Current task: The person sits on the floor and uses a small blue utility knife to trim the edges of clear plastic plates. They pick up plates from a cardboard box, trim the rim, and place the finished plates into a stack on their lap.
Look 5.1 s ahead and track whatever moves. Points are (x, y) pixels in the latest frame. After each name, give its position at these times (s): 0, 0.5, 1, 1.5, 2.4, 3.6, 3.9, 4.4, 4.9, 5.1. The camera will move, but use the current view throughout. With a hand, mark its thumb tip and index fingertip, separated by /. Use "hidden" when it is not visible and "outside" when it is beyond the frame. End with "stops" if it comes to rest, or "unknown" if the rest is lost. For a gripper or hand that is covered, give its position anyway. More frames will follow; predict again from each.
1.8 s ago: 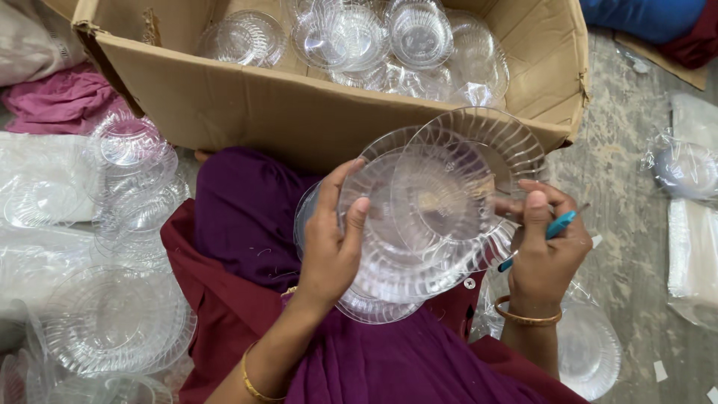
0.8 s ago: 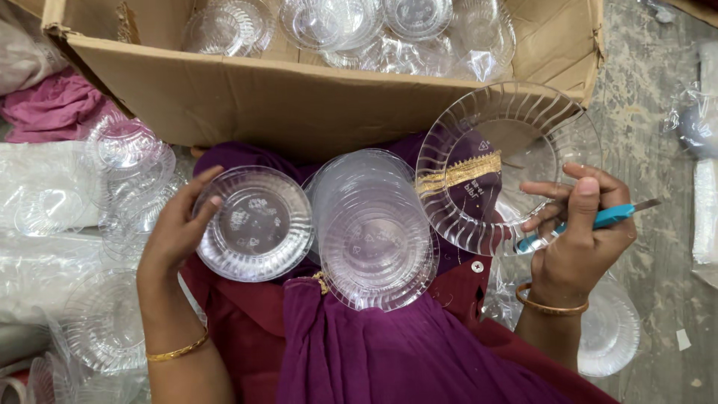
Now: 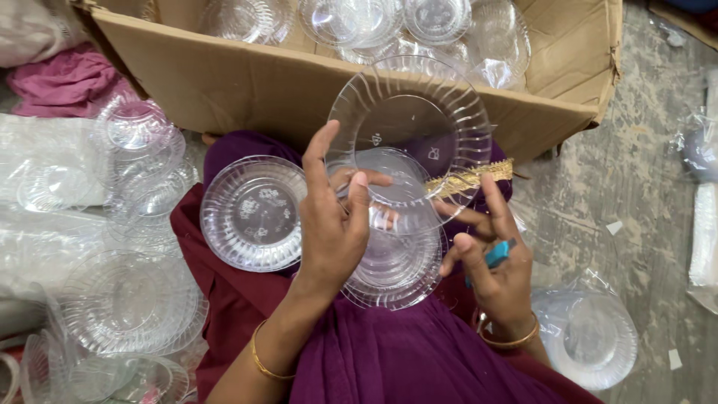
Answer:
blue utility knife: (494, 256) (553, 247) (505, 233) (515, 228) (475, 272) (486, 338) (478, 305) (480, 320) (478, 341) (475, 351)
clear fluted plastic plate: (409, 144) (462, 220) (387, 243) stops
clear fluted plastic plate: hidden hidden (243, 186) (249, 164) (405, 342) (385, 356) (390, 358) (391, 364) (385, 366) (382, 366)
left hand: (362, 173)/(337, 123) (235, 146)/(219, 126) (190, 152)/(193, 148) (191, 148)/(206, 126) (394, 260)/(452, 248) (369, 277)/(433, 256) (377, 280)/(438, 259) (381, 285)/(438, 264) (369, 291)/(432, 268) (365, 291)/(428, 266)
right hand: (462, 235)/(488, 175) (524, 215)/(529, 192) (473, 226)/(475, 207) (500, 210)/(502, 182) (530, 384)/(450, 246) outside/(478, 330) outside/(477, 312) outside/(471, 291) outside/(451, 325) outside/(457, 333)

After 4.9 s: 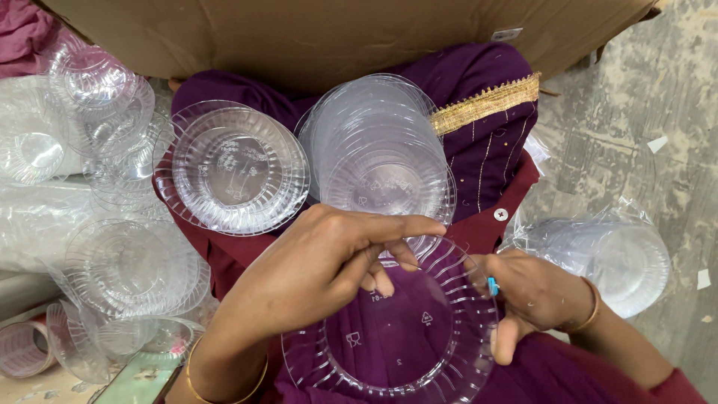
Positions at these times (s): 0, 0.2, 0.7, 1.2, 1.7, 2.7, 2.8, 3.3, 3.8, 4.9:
blue utility knife: (492, 286) (490, 295) (518, 271) (552, 181) (531, 176) (538, 164) (545, 156) (560, 156) (562, 158) (525, 148)
clear fluted plastic plate: (389, 328) (386, 327) (385, 296) (453, 138) (438, 121) (454, 109) (454, 109) (469, 103) (488, 74) (471, 49)
left hand: (369, 249)/(439, 220) (365, 250)/(435, 218) (362, 217)/(417, 188) (457, 203)/(425, 108) (417, 152)/(413, 110) (428, 136)/(428, 99) (430, 136)/(430, 99) (441, 137)/(440, 94) (454, 130)/(452, 77) (439, 124)/(461, 88)
right hand: (506, 360)/(463, 271) (499, 361)/(470, 278) (528, 307)/(487, 256) (537, 150)/(535, 132) (491, 228)/(506, 186) (497, 224)/(519, 175) (504, 220)/(525, 163) (511, 216)/(538, 170) (505, 195)/(532, 160) (508, 157)/(501, 150)

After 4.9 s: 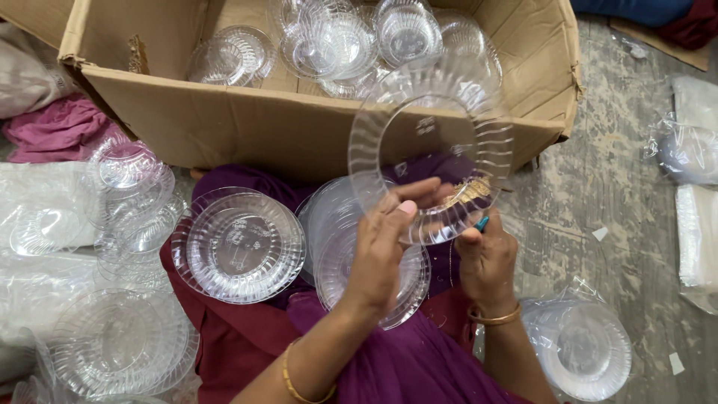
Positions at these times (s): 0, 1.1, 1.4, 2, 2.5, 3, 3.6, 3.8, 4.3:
blue utility knife: (481, 224) (502, 239) (487, 232) (485, 213) (468, 212) (435, 221) (483, 143) (477, 143) (436, 171)
clear fluted plastic plate: (431, 151) (463, 187) (463, 175) (410, 182) (405, 199) (356, 176) (386, 149) (370, 136) (323, 82)
left hand: (410, 203)/(426, 178) (457, 217)/(459, 187) (457, 202)/(456, 173) (408, 206)/(406, 176) (354, 193)/(332, 141) (302, 185)/(260, 134) (333, 182)/(298, 119) (307, 165)/(275, 112) (277, 165)/(222, 119)
right hand: (467, 230)/(465, 227) (471, 246)/(490, 234) (465, 227)/(483, 206) (475, 203)/(474, 178) (451, 194)/(469, 158) (421, 211)/(442, 162) (458, 120)/(461, 76) (447, 121)/(464, 66) (399, 163)/(455, 73)

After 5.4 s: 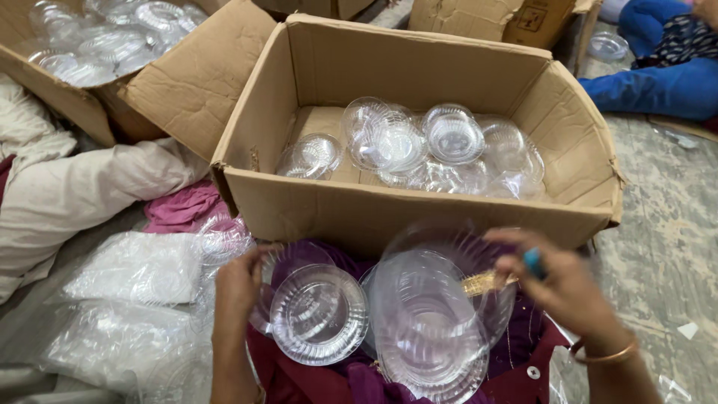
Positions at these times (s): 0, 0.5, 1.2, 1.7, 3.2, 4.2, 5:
blue utility knife: (534, 264) (508, 231) (564, 227) (591, 221) (535, 230) (533, 232) (537, 303)
clear fluted plastic plate: (443, 297) (436, 347) (436, 347) (436, 347) (436, 347) (436, 347) hidden
clear fluted plastic plate: (301, 299) (419, 183) (508, 129) (481, 205) (434, 202) (442, 206) (438, 349)
left hand: (264, 256)/(271, 245) (342, 187)/(331, 155) (441, 230)/(393, 177) (382, 228)/(389, 174) (403, 234)/(390, 188) (416, 238)/(400, 192) (366, 273)/(358, 255)
right hand: (505, 267)/(494, 240) (477, 215)/(462, 194) (539, 189)/(520, 187) (542, 196)/(548, 149) (512, 295)/(521, 239) (494, 282)/(503, 206) (520, 300)/(523, 322)

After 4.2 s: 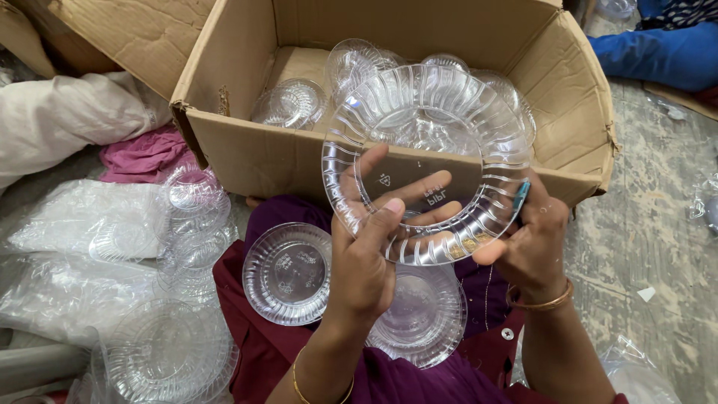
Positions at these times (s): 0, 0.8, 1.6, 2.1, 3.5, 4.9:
blue utility knife: (519, 199) (511, 268) (473, 264) (509, 269) (515, 279) (524, 286)
clear fluted plastic plate: (426, 165) (411, 309) stops
clear fluted plastic plate: hidden hidden (346, 242) (419, 232) (432, 239) (443, 229)
left hand: (396, 199)/(382, 148) (343, 234)/(335, 215) (277, 215)/(280, 202) (347, 243)/(347, 204) (404, 271)/(385, 219) (415, 262)/(397, 211)
right hand: (474, 249)/(491, 169) (495, 265)/(495, 286) (446, 253)/(439, 239) (476, 242)/(470, 227) (468, 339)/(497, 290) (484, 324)/(509, 292)

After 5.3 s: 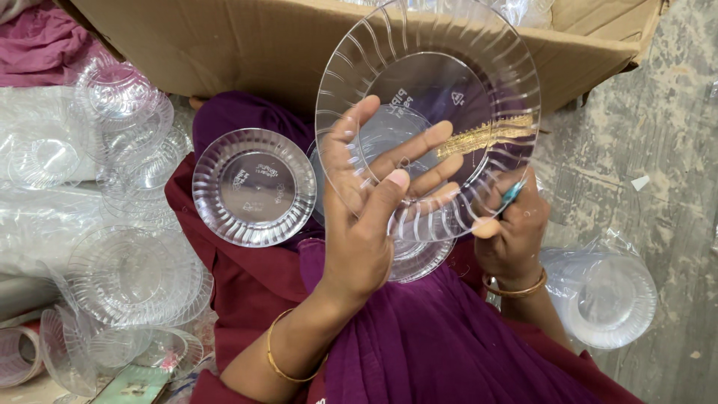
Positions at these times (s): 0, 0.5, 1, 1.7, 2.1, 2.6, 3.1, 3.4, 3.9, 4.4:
blue utility knife: (510, 194) (497, 189) (548, 193) (524, 200) (507, 200) (536, 194) (508, 214) (515, 204) (503, 190) (530, 197)
clear fluted plastic plate: (427, 118) (405, 98) (457, 161) (392, 221) (392, 221) (392, 221) hidden hidden hidden hidden
clear fluted plastic plate: hidden hidden hidden (232, 125) (423, 139) (456, 125) (390, 223) stops
clear fluted plastic plate: hidden hidden hidden hidden hidden hidden hidden (244, 155) (414, 138) (434, 142)
left hand: (396, 166)/(368, 104) (389, 159)/(356, 101) (323, 150)/(319, 93) (161, 109)/(161, 87) (343, 135)/(337, 83) (352, 151)/(351, 95) (213, 146)/(185, 115) (168, 120)/(175, 102) (319, 129)/(322, 84) (329, 177)/(333, 88)
right hand: (479, 224)/(492, 201) (492, 195)/(477, 194) (514, 170)/(525, 143) (488, 188)/(495, 173) (473, 175)/(466, 158) (504, 162)/(501, 151) (474, 213)/(472, 187) (476, 196)/(474, 178) (469, 165)/(453, 159) (498, 167)/(483, 161)

